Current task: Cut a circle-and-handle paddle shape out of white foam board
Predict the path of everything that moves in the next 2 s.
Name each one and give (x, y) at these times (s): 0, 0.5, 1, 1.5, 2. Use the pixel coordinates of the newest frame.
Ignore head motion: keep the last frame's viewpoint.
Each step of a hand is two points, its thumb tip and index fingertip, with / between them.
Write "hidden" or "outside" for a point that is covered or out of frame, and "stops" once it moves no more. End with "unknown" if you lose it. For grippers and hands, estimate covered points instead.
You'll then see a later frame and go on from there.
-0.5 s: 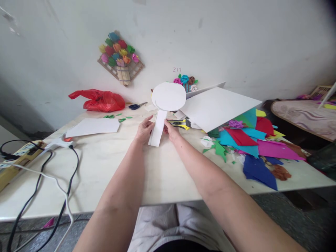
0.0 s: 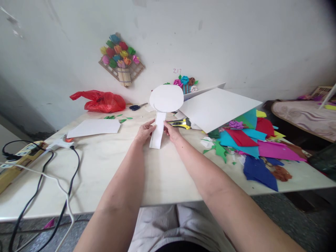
white foam board paddle: (162, 111) (160, 113) (160, 113) (157, 110) (155, 110)
left hand: (158, 126)/(156, 120) (159, 128)/(160, 127) (159, 129)/(161, 127) (157, 127)/(158, 125) (156, 126)/(158, 125)

